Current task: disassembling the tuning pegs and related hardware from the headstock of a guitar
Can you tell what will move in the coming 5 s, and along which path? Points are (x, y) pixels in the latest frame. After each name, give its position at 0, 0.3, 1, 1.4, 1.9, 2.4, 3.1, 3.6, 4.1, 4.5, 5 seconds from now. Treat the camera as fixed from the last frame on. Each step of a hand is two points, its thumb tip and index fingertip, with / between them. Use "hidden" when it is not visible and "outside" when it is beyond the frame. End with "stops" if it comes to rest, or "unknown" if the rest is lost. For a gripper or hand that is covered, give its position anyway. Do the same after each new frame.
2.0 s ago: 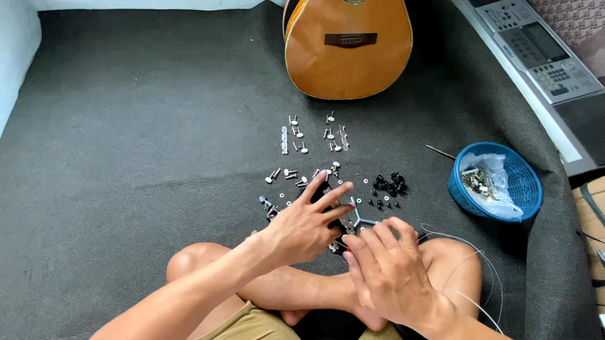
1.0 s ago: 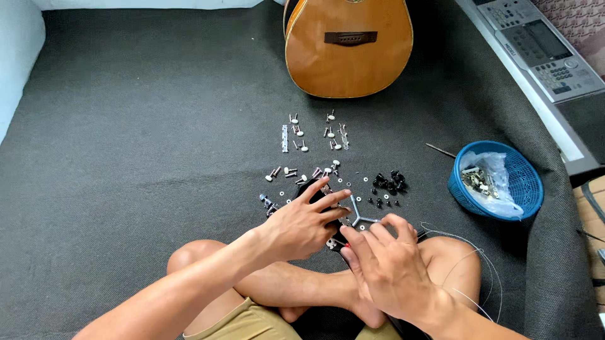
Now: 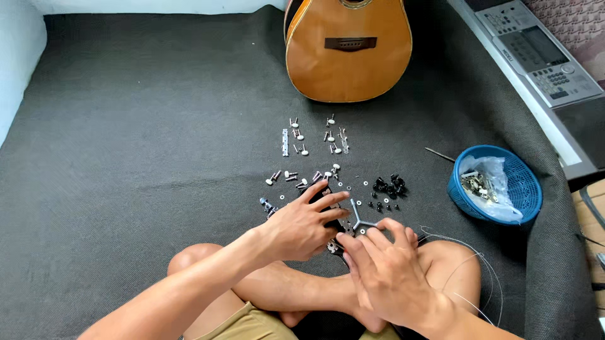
small screwdriver with red and clear handle: hidden hidden hidden (345, 253) (382, 251) (420, 250) (433, 274) (438, 272) (438, 260) (433, 257) (430, 251)
black guitar neck with headstock: (337, 229) (337, 230) (337, 229) (336, 233) (339, 231) (344, 243) (336, 244) (343, 247) (350, 251) stops
left hand: (329, 244)/(329, 236) (329, 243)/(329, 234) (331, 239)/(331, 233) (331, 239)/(331, 231) (331, 242)/(326, 234) (334, 237)/(333, 229) (338, 237)/(329, 233) (341, 224)/(340, 224) (277, 173)/(281, 173) (354, 183)/(355, 181) (363, 175)/(362, 175)
right hand: (346, 256)/(340, 235) (345, 255)/(339, 232) (346, 259)/(336, 233) (343, 260)/(338, 231) (346, 267)/(334, 241) (432, 255)/(422, 249) (442, 275)/(433, 272) (449, 271)/(440, 271) (435, 257)/(440, 266) (426, 255)/(433, 266) (424, 245)/(433, 257)

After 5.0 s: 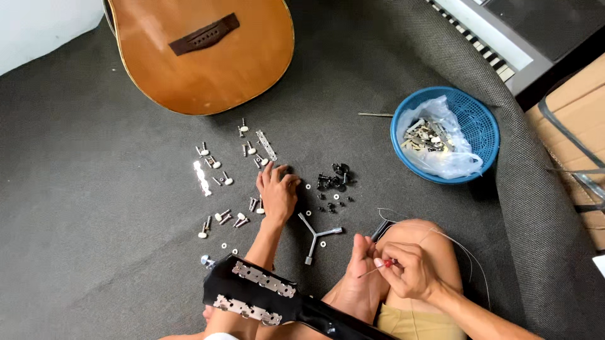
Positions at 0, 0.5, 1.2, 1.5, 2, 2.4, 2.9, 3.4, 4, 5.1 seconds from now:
small screwdriver with red and clear handle: (386, 263) (377, 239) outside outside outside outside outside outside outside outside
left hand: (297, 180)/(297, 178) (250, 240)/(253, 238) outside/(268, 318) (276, 334)/(269, 311) (276, 338)/(270, 314) outside/(271, 321) (274, 339)/(271, 317) outside/(270, 317) (275, 335)/(271, 316) outside
right hand: (377, 260)/(392, 269) (387, 255)/(383, 243) outside outside outside outside outside outside outside outside

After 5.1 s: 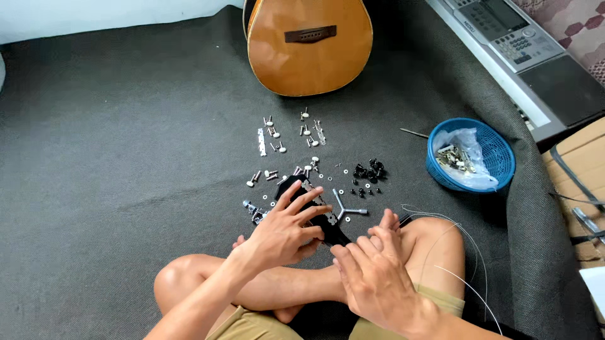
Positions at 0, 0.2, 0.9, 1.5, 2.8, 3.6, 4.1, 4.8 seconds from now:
small screwdriver with red and clear handle: (331, 247) (328, 245) (336, 252) (336, 254) (335, 252) (334, 256) (334, 254) (354, 265)
black guitar neck with headstock: (333, 233) (333, 234) (327, 229) (326, 229) (324, 226) (322, 224) (322, 224) (336, 237)
right hand: (339, 267)/(334, 248) (339, 274)/(330, 246) (335, 261)/(332, 237) (335, 261)/(331, 236) (333, 258)/(332, 233) (341, 263)/(328, 234) (334, 256)/(331, 232) (354, 268)/(358, 264)

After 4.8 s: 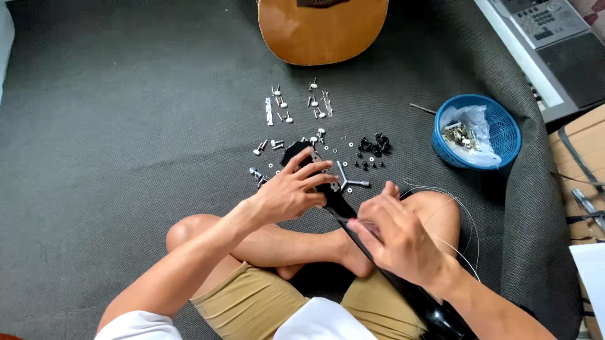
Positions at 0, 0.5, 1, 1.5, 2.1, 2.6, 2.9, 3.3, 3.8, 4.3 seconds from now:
small screwdriver with red and clear handle: (353, 222) (355, 205) (358, 205) (358, 200) (364, 201) (365, 198) (389, 139) (363, 160) (350, 148) (366, 139)
silver tuner mounting plate: hidden hidden (306, 192) hidden hidden hidden (348, 134) (346, 125) (344, 134) (344, 134)
left hand: (317, 203)/(321, 204) (325, 202)/(319, 202) (321, 196)/(328, 200) (327, 200)/(331, 202) (330, 197)/(338, 195) (338, 200)/(340, 197) (292, 177)/(290, 168) (259, 176)/(264, 175) (256, 173)/(262, 171) (302, 204)/(303, 205)
right hand: (352, 225)/(357, 221) (350, 207)/(354, 208) (347, 209)/(343, 207) (335, 205)/(327, 206) (340, 202)/(338, 207) (342, 202)/(342, 210) (368, 141)/(368, 148) (354, 133)/(352, 132) (350, 132)/(357, 131) (382, 207)/(380, 210)

